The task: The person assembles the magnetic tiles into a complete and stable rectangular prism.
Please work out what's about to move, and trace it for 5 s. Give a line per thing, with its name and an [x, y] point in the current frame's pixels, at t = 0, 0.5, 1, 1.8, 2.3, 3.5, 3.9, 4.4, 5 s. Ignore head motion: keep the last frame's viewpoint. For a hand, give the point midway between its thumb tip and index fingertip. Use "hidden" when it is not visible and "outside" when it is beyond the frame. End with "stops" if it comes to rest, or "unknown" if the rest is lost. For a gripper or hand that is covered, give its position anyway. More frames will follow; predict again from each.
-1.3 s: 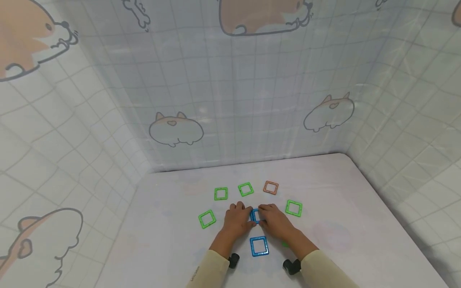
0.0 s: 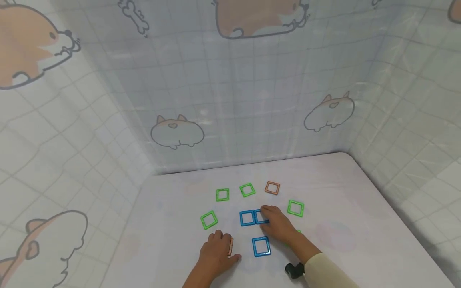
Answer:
reddish-orange square magnetic tile: [228, 246] [228, 246] [226, 245] [226, 246] [227, 241] [231, 225] [232, 224] [234, 222] [237, 218]
left hand: [229, 253] [223, 253] [223, 251] [221, 251] [225, 242] [227, 224] [228, 224] [229, 223] [232, 219]

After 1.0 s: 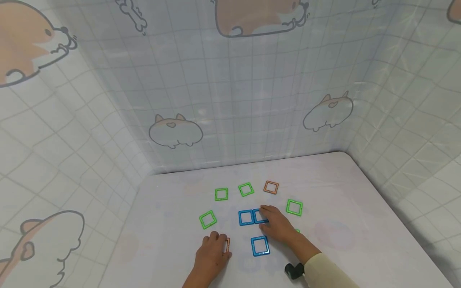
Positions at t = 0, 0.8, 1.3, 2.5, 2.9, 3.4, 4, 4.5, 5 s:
reddish-orange square magnetic tile: [225, 245] [225, 246] [226, 241] [230, 225] [231, 224] [233, 222] [236, 217] stops
left hand: [222, 251] [220, 251] [224, 242] [226, 224] [227, 223] [228, 223] [231, 219] [234, 219] [235, 220]

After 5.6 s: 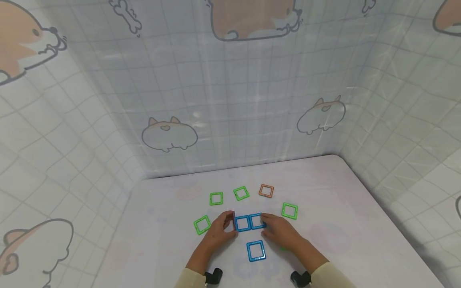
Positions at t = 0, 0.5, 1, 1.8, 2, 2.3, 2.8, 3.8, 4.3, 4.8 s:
blue square magnetic tile: [256, 250] [256, 250] [256, 250] [256, 252] [256, 253] [256, 254] [256, 254] [256, 241] [250, 231] [245, 228]
right hand: [254, 228] [259, 236] [253, 257] [251, 260] [252, 261] [253, 261] [254, 263] [253, 243] [248, 232] [244, 228]

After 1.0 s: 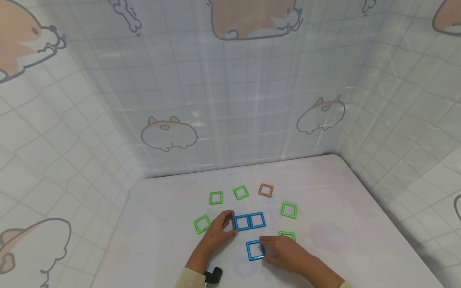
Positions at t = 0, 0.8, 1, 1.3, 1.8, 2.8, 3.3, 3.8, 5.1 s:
blue square magnetic tile: [256, 250] [256, 251] [256, 252] [256, 253] [256, 253] [255, 240] [250, 230] [244, 228] [243, 227]
right hand: [253, 256] [251, 260] [252, 260] [252, 261] [254, 262] [253, 242] [247, 232] [243, 227] [242, 228]

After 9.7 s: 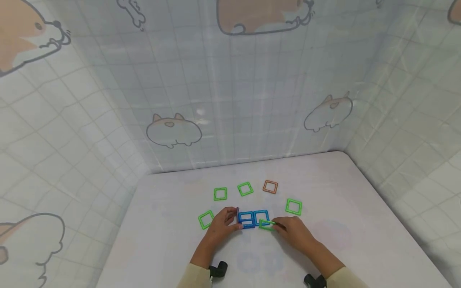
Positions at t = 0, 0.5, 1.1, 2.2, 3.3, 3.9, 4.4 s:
blue square magnetic tile: [261, 217] [261, 217] [261, 217] [262, 224] [258, 231] stops
green square magnetic tile: [267, 225] [263, 227] [262, 226] [261, 231] [254, 235] stops
right hand: [266, 228] [263, 228] [262, 227] [289, 216] stops

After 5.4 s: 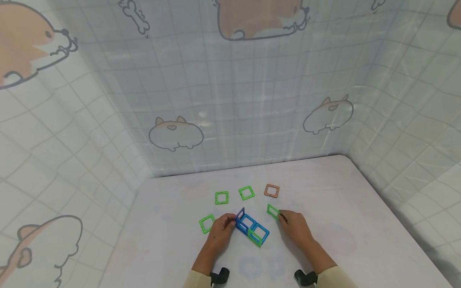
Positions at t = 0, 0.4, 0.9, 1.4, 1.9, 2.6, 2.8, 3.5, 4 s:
green square magnetic tile: [274, 212] [265, 213] [257, 215] [252, 214] stops
right hand: [272, 217] [263, 218] [254, 220] [248, 220] [249, 219] [273, 201] [273, 197] [268, 201] [269, 196]

